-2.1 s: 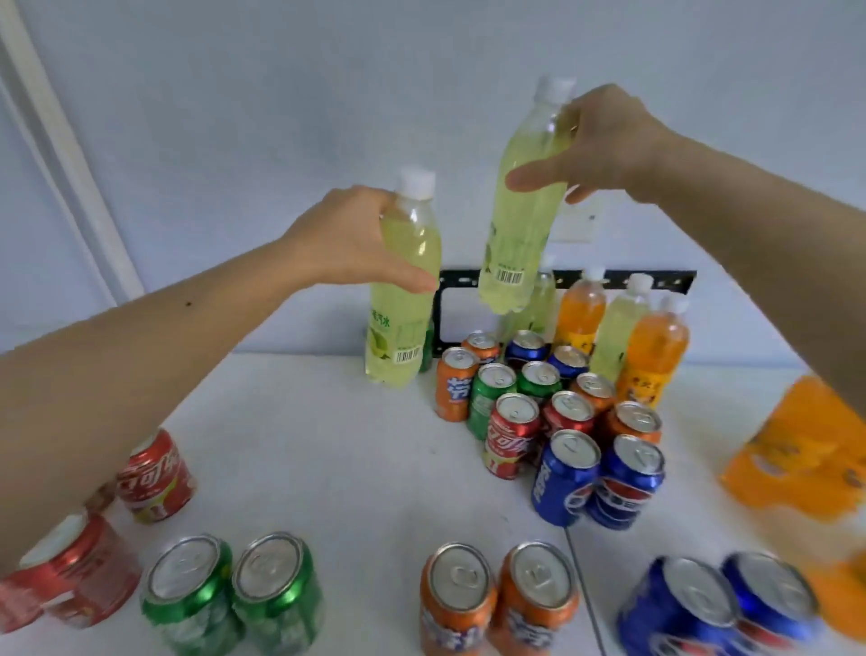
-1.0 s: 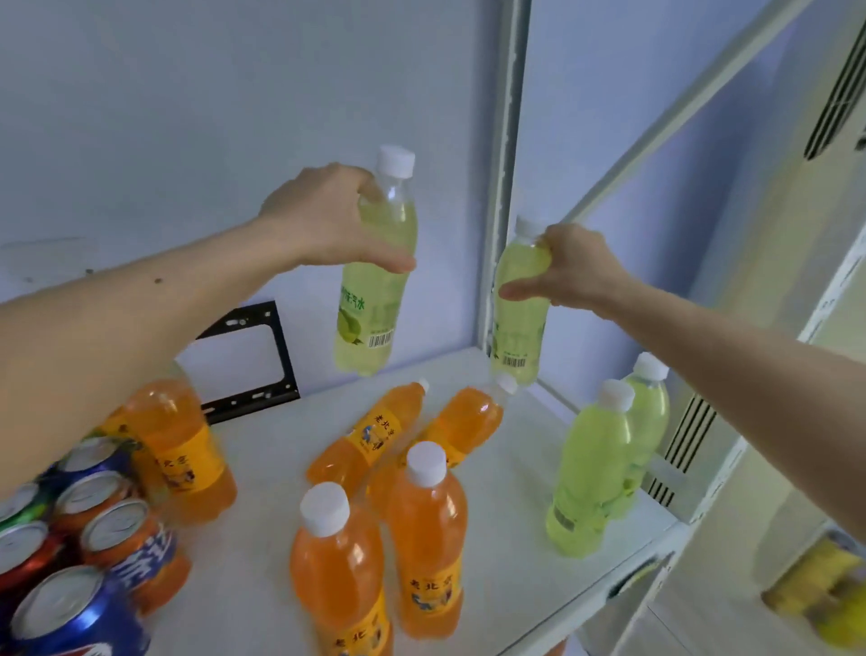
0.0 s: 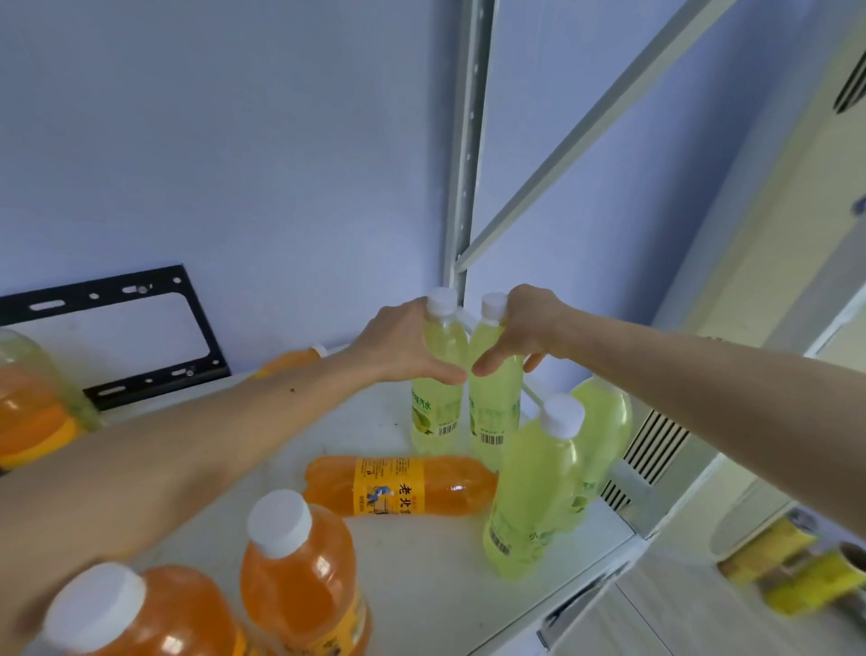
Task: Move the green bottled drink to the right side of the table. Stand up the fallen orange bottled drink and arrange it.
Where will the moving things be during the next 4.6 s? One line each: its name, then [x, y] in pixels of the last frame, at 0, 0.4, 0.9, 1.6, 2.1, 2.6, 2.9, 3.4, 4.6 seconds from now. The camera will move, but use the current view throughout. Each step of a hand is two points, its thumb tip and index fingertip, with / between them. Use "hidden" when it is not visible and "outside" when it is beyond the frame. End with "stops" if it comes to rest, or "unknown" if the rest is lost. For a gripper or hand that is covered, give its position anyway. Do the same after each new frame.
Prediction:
orange soda bottle: [287, 364] [287, 364] [287, 364] [184, 382] [198, 380] [155, 383] [140, 391] [119, 405] [156, 419]
orange soda bottle: [403, 486] [403, 486] [403, 486] [403, 486] [368, 485] [342, 476] [339, 476] [235, 443] [234, 432]
left hand: [471, 378]/[446, 323] [464, 392]/[443, 321] [314, 360]/[291, 313] [253, 389]/[235, 353] [254, 393]/[233, 368] [236, 396]/[195, 357] [223, 404]/[176, 360] [181, 365]/[144, 328] [159, 341]/[157, 323]
right hand: [472, 376]/[503, 331] [480, 380]/[511, 338] [422, 337]/[444, 284] [336, 494]/[377, 446] [330, 507]/[347, 456] [301, 497]/[329, 448] [352, 501]/[366, 465] [279, 446]/[262, 395] [187, 365]/[218, 339]

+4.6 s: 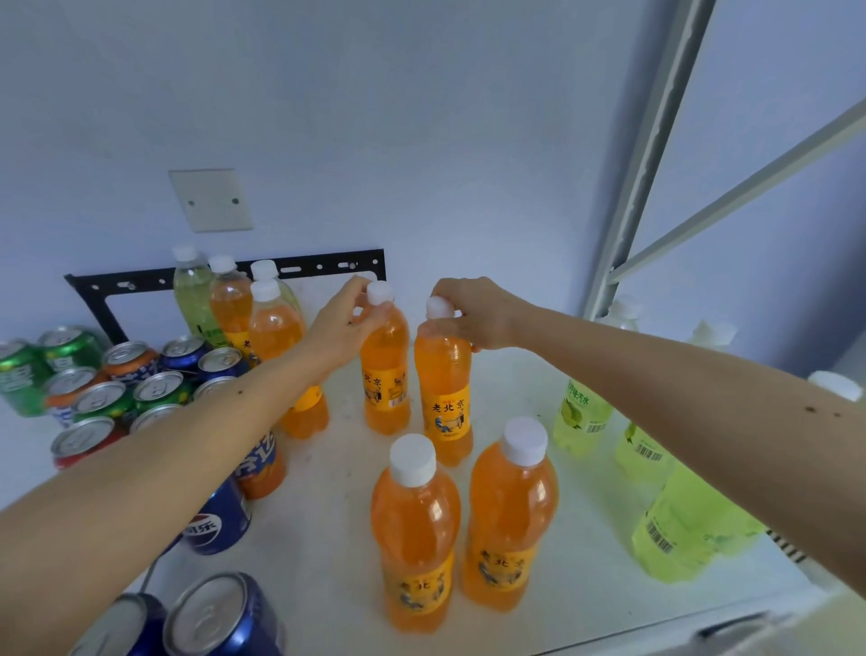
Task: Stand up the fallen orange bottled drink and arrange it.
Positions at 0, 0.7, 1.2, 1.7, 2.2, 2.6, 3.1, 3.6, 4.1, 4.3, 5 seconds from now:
green soda bottle: [283, 298] [283, 298] [283, 298] [283, 298] [283, 298] [283, 298] [283, 298] [283, 298] [283, 298] [283, 298] [257, 332]
orange soda bottle: [384, 361] [403, 392] [402, 412] stops
orange soda bottle: [444, 381] [468, 410] [465, 418] stops
orange soda bottle: [233, 308] [233, 308] [232, 315] [232, 321] [217, 293] [188, 160] [376, 299] [396, 354] [389, 347] stops
orange soda bottle: [286, 360] [286, 360] [286, 360] [283, 363] [288, 345] [369, 261] [464, 326] [464, 342] stops
left hand: [391, 303]/[385, 290] [422, 357]/[411, 334] [276, 297]/[278, 288] [228, 265]/[218, 235] [221, 237]/[209, 226] [200, 61]/[177, 50] [396, 229]/[378, 220] [424, 300]/[410, 283] [367, 282]/[364, 254] [272, 256]/[271, 228] [200, 270]/[185, 246]
right hand: [416, 322]/[432, 308] [443, 360]/[461, 337] [299, 273]/[342, 254] [238, 305]/[279, 300] [253, 274]/[296, 279] [356, 182]/[381, 186] [450, 270]/[475, 276] [450, 296]/[474, 294] [389, 242]/[414, 226] [309, 240]/[335, 218] [250, 296]/[269, 271]

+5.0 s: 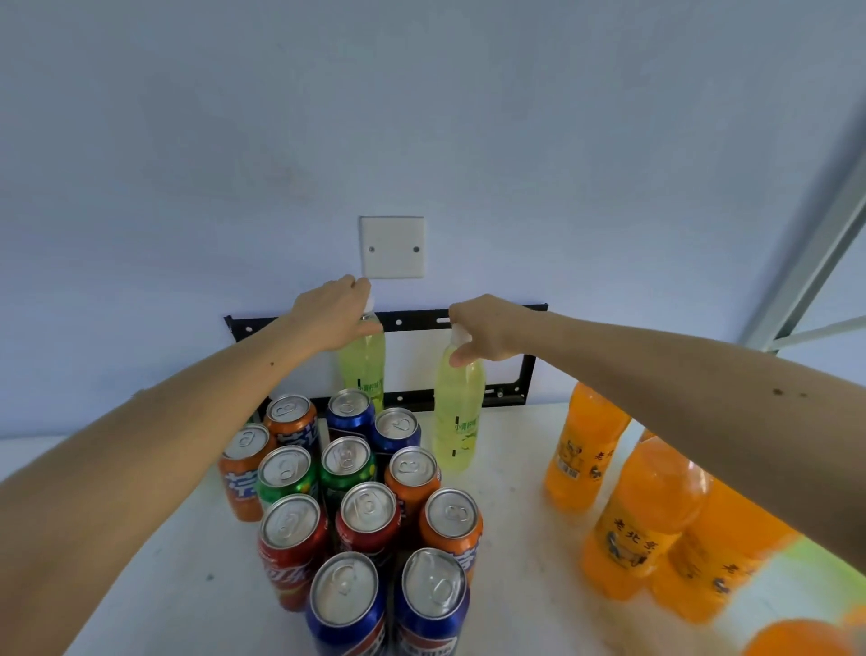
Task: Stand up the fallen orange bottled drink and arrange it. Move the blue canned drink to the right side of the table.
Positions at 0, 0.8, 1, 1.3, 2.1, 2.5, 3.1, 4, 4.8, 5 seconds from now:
green soda bottle: [361, 363] [532, 290] [663, 286] [772, 345] [775, 407] [766, 390] stops
green soda bottle: [459, 400] [739, 310] [860, 336] outside outside outside hidden hidden hidden hidden
blue Pepsi can: [346, 609] [346, 609] [346, 609] [346, 609] [346, 609] [346, 609] [346, 609] [353, 632] outside outside
blue Pepsi can: [432, 603] [432, 603] [432, 603] [432, 603] [432, 603] [432, 603] [432, 603] [423, 625] [515, 655] outside
left hand: [381, 322]/[360, 294] [554, 230]/[536, 208] [685, 228]/[665, 203] [784, 288]/[761, 267] [797, 364]/[766, 341] [780, 319]/[747, 291] [441, 466]/[407, 416] [359, 653]/[365, 545] outside/[444, 588] outside/[453, 588]
right hand: [449, 359]/[458, 329] [757, 258]/[763, 232] outside outside [862, 383]/[841, 349] [840, 326]/[820, 293] [555, 434]/[537, 372] outside/[404, 554] outside/[480, 579] outside/[483, 582]

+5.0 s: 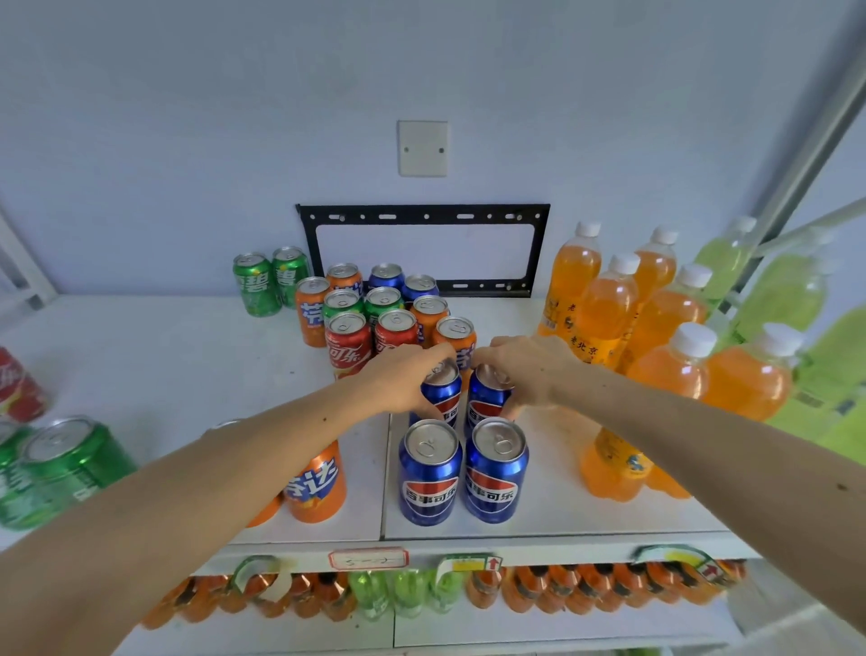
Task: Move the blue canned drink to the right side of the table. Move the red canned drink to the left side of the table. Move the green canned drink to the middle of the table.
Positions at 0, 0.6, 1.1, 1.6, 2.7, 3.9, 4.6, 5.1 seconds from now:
red Coca-Cola can: [348, 344] [348, 344] [352, 346] [327, 354] outside outside stops
red Coca-Cola can: [395, 331] [395, 331] [395, 331] [390, 347] [23, 311] hidden [31, 324] [31, 324]
green Sprite can: [256, 284] [256, 284] [256, 284] [256, 284] [256, 284] [256, 284] [228, 284] [111, 355]
green Sprite can: [290, 276] [290, 276] [290, 276] [290, 276] [290, 276] [290, 276] [274, 272] [165, 346]
left hand: [446, 419]/[451, 363] [425, 327]/[413, 295] [375, 362]/[349, 308] [354, 367]/[343, 335] outside [196, 265]/[198, 231] [235, 294]/[225, 262] [119, 370]/[123, 329]
right hand: [493, 418]/[471, 361] [458, 347]/[474, 308] [420, 345]/[456, 319] [377, 352]/[404, 304] outside/[29, 280] [231, 280]/[258, 241] [263, 282]/[271, 249] [135, 359]/[172, 315]

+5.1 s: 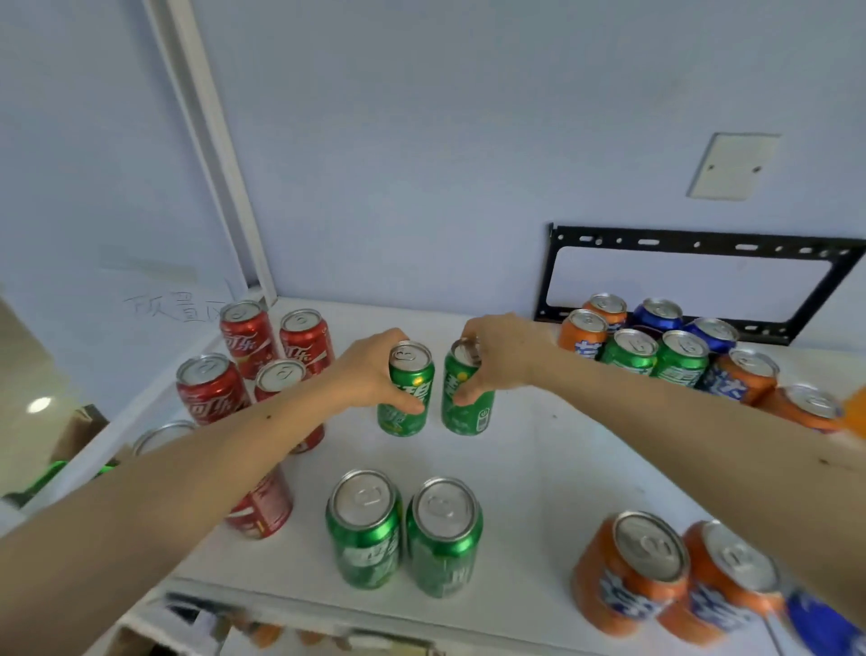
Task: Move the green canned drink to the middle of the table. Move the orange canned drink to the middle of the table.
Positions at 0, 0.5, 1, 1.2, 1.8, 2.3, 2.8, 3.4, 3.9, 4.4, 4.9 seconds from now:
green Sprite can: [405, 388] [386, 417] [386, 409] stops
green Sprite can: [467, 387] [439, 434] [452, 426] stops
green Sprite can: [628, 353] [628, 353] [628, 353] [628, 353] [630, 372] [518, 288] [404, 341] [400, 347] stops
green Sprite can: [679, 358] [679, 358] [679, 358] [679, 358] [677, 373] [598, 314] [453, 362] stops
orange Fanta can: [582, 335] [582, 335] [582, 335] [582, 335] [582, 335] [582, 335] [582, 335] [582, 335] [581, 348] [571, 356] [563, 407]
orange Fanta can: [605, 311] [605, 311] [605, 311] [605, 311] [605, 311] [605, 311] [605, 311] [605, 311] [600, 330] [606, 329] [638, 386]
left hand: [423, 410]/[413, 360] [404, 437]/[396, 385] [527, 350]/[512, 310] [625, 366]/[611, 326] [653, 390]/[626, 324] [540, 305]/[503, 259] [428, 355]/[400, 315] [463, 309]/[437, 259] [611, 364]/[587, 314] [600, 364]/[571, 324] [597, 421]/[571, 367]
right hand: [452, 402]/[466, 349] [418, 456]/[439, 394] [611, 393]/[617, 348] [666, 394]/[668, 323] [688, 391]/[679, 335] [605, 329]/[592, 265] [447, 382]/[454, 331] [556, 336]/[549, 279] [615, 353]/[580, 301] [616, 340]/[595, 297] [639, 392]/[638, 338]

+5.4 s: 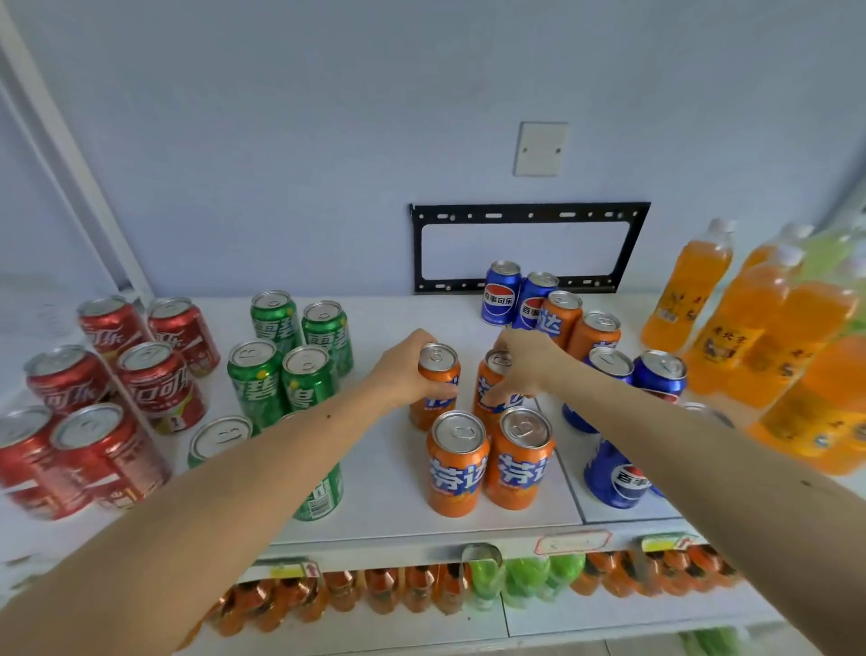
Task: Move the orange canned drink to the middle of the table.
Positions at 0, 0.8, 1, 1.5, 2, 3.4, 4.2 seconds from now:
blue Pepsi can: [501, 292] [501, 292] [501, 292] [501, 292] [501, 292] [506, 287] [578, 332]
blue Pepsi can: [534, 300] [534, 300] [534, 300] [534, 300] [534, 300] [536, 300] [625, 338]
orange Fanta can: [558, 321] [558, 321] [559, 323] [547, 318] [441, 333] stops
orange Fanta can: [593, 337] [593, 337] [599, 334] [615, 305] [501, 333] [495, 340] [495, 340]
left hand: [457, 391]/[440, 352] [558, 302]/[534, 276] [561, 330]/[550, 292] [566, 325]/[538, 281] [469, 339]/[423, 302] [510, 296]/[512, 267] [582, 340]/[589, 308]
right hand: [484, 400]/[495, 352] [570, 338]/[599, 313] [583, 343]/[600, 321] [597, 307]/[610, 283] [482, 338]/[502, 317] [530, 309]/[533, 282] [613, 342]/[632, 317]

